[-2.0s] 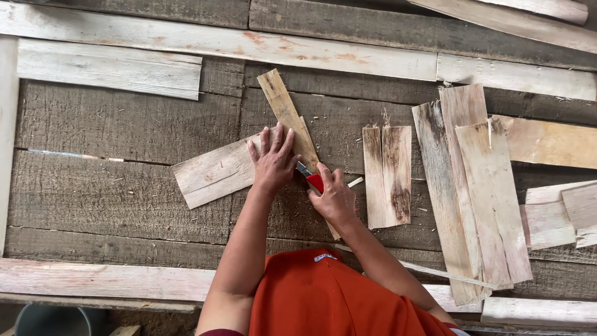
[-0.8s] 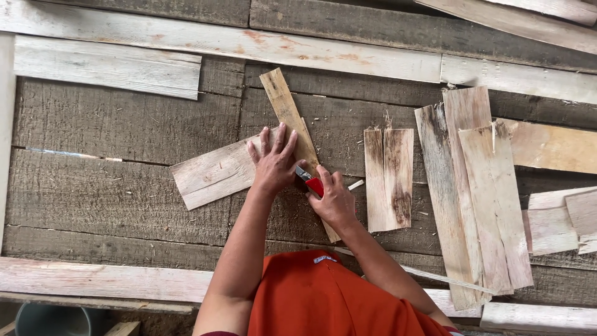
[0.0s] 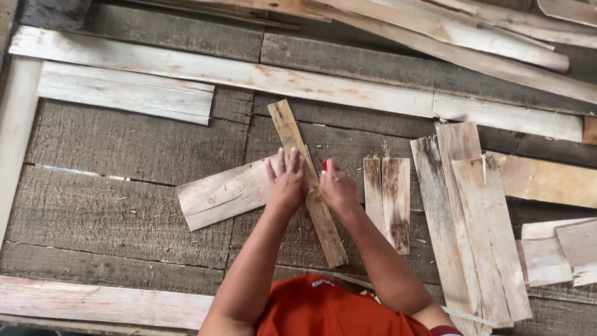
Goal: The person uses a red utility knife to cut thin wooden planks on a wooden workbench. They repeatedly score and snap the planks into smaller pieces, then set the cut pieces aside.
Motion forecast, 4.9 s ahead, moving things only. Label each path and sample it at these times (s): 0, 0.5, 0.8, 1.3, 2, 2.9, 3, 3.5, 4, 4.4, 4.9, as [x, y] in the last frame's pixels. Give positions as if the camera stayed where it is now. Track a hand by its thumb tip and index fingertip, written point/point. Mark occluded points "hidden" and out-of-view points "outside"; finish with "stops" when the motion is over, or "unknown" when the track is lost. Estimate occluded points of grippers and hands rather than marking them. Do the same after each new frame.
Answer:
red utility knife: [325, 166] [310, 155] [308, 153] [316, 174] [323, 172] [313, 164] [316, 172] [331, 199] [309, 152] [309, 154] [313, 165]
left hand: [307, 191]/[302, 161] [304, 187]/[305, 160] [302, 187]/[304, 159] [304, 191]/[304, 159] [308, 192]/[302, 158] [292, 192]/[301, 158] [292, 190]/[301, 157] [308, 192]/[301, 158] [301, 189]/[301, 158] [297, 186]/[302, 157] [296, 186]/[301, 158]
right hand: [324, 177]/[327, 171] [309, 166]/[314, 159] [308, 165]/[313, 162] [318, 184]/[323, 178] [326, 179]/[329, 175] [313, 178]/[318, 173] [316, 184]/[321, 176] [332, 211]/[337, 202] [309, 162]/[314, 156] [308, 162]/[314, 158] [312, 176]/[319, 173]

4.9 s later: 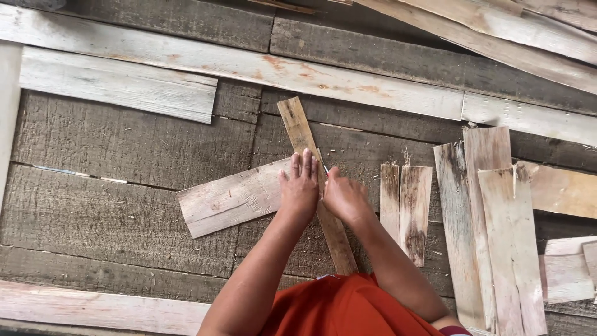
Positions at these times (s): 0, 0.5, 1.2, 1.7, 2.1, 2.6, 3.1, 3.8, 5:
red utility knife: [327, 173] [349, 217] [323, 158] [327, 172] [336, 196] [348, 191] [324, 160] stops
left hand: [307, 193]/[313, 162] [320, 199]/[314, 162] [311, 194]/[314, 163] [308, 195]/[313, 163] [315, 196]/[314, 161] [313, 197]/[314, 162] stops
right hand: [326, 185]/[333, 181] [347, 227]/[353, 224] [320, 169]/[327, 162] [325, 185]/[333, 175] [335, 208]/[342, 201] [346, 201]/[352, 194] [321, 168]/[328, 164] [321, 174]/[331, 164] [323, 168]/[329, 161]

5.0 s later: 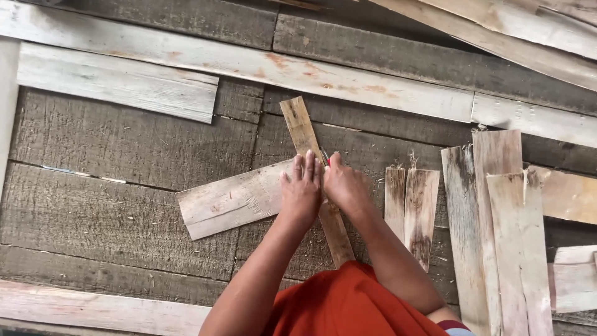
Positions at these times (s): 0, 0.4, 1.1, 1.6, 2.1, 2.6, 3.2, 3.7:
red utility knife: [327, 162] [326, 158] [338, 198] [348, 223] [383, 226] stops
narrow tan wooden straightedge: [321, 187] [321, 186] [324, 186] [323, 192] [323, 193] [362, 203] [356, 205] [356, 205]
short pale pinkish thin wooden plank: [251, 196] [251, 195] [251, 197] [252, 198] [254, 200] [256, 201] [275, 219] [256, 220]
left hand: [313, 198]/[317, 165] [311, 194]/[318, 164] [318, 200]/[318, 165] [325, 204]/[318, 164] [328, 202]/[313, 169] [285, 218]/[282, 169] [285, 245]/[259, 208] [237, 240]/[235, 246]
right hand: [327, 170]/[334, 164] [325, 171]/[332, 162] [337, 210]/[345, 201] [346, 232]/[355, 227] [327, 234]/[337, 212] [354, 233]/[367, 221] [350, 222]/[353, 212] [330, 238]/[337, 233]

